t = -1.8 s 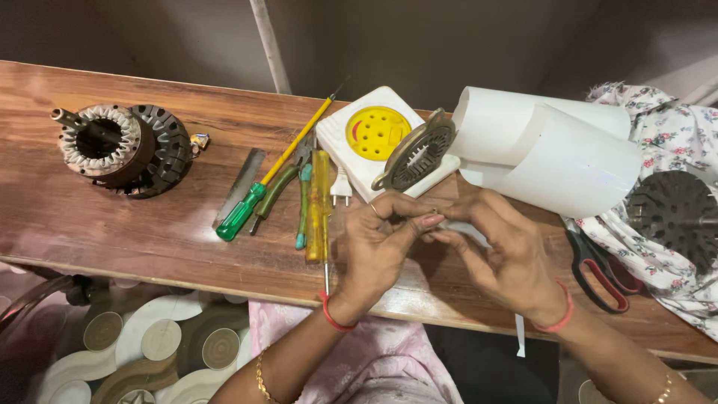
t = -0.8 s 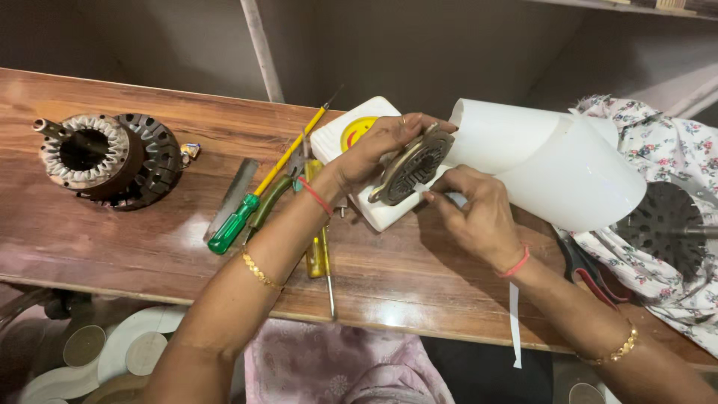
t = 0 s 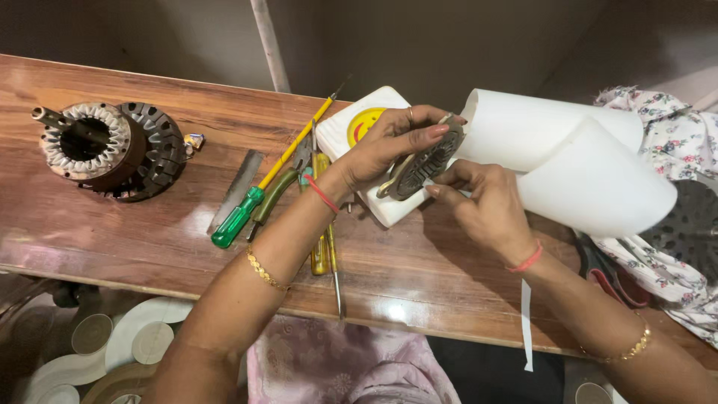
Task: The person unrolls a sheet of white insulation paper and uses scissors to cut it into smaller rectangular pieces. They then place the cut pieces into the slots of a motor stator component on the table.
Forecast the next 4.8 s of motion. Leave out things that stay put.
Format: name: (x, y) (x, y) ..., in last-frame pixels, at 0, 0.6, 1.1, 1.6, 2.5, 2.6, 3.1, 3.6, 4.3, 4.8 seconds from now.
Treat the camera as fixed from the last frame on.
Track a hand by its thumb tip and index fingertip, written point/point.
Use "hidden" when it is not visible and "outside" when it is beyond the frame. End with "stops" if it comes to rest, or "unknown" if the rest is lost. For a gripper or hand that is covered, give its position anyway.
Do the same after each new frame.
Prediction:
rectangular white insulation paper strip: (451, 190) (448, 185) hidden hidden hidden hidden (598, 313) (615, 339) (525, 293) (480, 240)
left hand: (439, 133)/(460, 126) (438, 133)/(457, 126) (439, 136)/(459, 129) (438, 134)/(457, 128) (438, 131)/(456, 128) (439, 130)/(455, 127) (437, 130)/(458, 125) (437, 129)/(457, 125) (477, 236)/(461, 192) (442, 230)/(443, 234)
right hand: (431, 188)/(436, 184) (431, 184)/(432, 182) (434, 188)/(433, 185) (427, 187)/(435, 183) (430, 211)/(430, 197) (428, 207)/(434, 199) (512, 173)/(501, 188) (590, 331)/(589, 289) (517, 252)/(527, 246) (464, 246)/(470, 218)

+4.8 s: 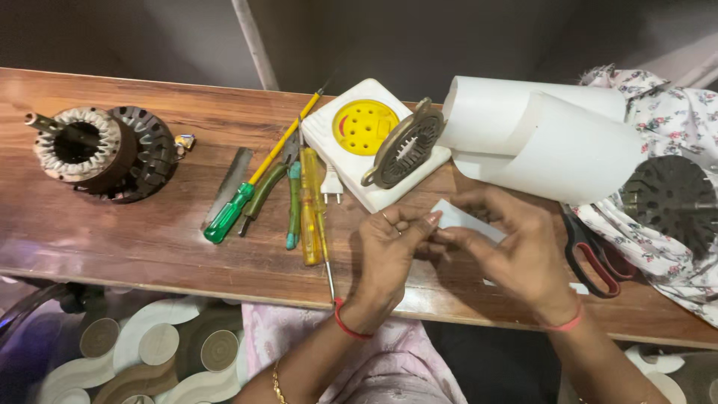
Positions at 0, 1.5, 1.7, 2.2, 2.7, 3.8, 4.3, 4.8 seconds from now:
rectangular white insulation paper strip: (469, 223) (445, 228) (448, 233) (448, 233) (452, 219) (467, 206) (469, 188) (472, 190)
scissors with black and red handles: (583, 245) (582, 242) (578, 243) (591, 269) (654, 288) (537, 294) (526, 294) (526, 290)
left hand: (433, 216)/(435, 221) (438, 225)/(435, 199) (447, 230)/(424, 183) (439, 213)/(440, 206) (434, 195)/(458, 208) (457, 205)/(439, 158) (461, 197)/(440, 154) (467, 199)/(446, 154)
right hand: (454, 231)/(459, 202) (585, 261)/(601, 242) (580, 266)/(598, 235) (611, 307)/(610, 251) (618, 336)/(652, 289) (537, 352)/(545, 296) (525, 355)/(541, 298) (525, 354)/(537, 294)

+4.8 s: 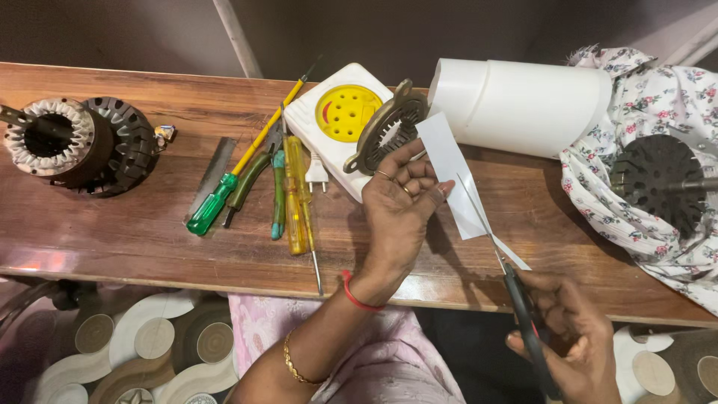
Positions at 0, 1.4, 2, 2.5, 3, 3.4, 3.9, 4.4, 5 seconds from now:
rectangular white insulation paper strip: (453, 176) (466, 188) (473, 197) (473, 201) (476, 215) (482, 224) (475, 233) (474, 246) (480, 250)
left hand: (449, 186)/(427, 141) (461, 200)/(442, 148) (469, 209)/(451, 152) (462, 184)/(464, 176) (464, 193)/(467, 196) (472, 203)/(475, 202) (467, 184)/(462, 201) (467, 199)/(464, 212) (470, 205)/(467, 220)
right hand: (511, 339)/(522, 279) (506, 333)/(520, 285) (514, 328)/(525, 300) (509, 329)/(520, 307) (508, 332)/(517, 301) (501, 330)/(518, 290) (496, 335)/(513, 293) (498, 327)/(508, 292) (504, 312)/(503, 288)

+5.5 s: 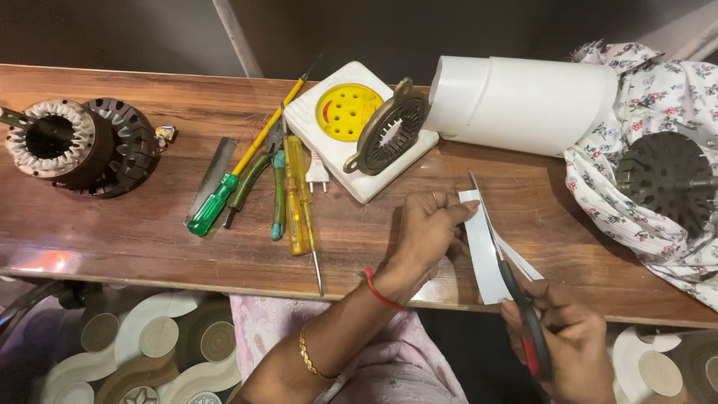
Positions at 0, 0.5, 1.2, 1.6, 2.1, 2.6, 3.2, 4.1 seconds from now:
rectangular white insulation paper strip: (482, 247) (467, 222) (441, 223) (460, 181) (484, 176) (481, 171) (485, 183) (438, 157)
scissors with black and red handles: (506, 270) (522, 226) (524, 241) (526, 252) stops
left hand: (474, 202)/(471, 218) (447, 186)/(451, 187) (460, 195)/(450, 122) (444, 190)/(449, 148) (460, 182)/(461, 109) (460, 169)/(462, 157) (462, 174)/(451, 172) (397, 65)/(403, 56)
right hand: (509, 310)/(509, 293) (533, 255)/(541, 223) (475, 246)/(463, 188) (464, 193)/(455, 169) (462, 189)/(460, 155) (464, 177)/(467, 150) (462, 186)/(463, 163) (417, 165)/(427, 155)

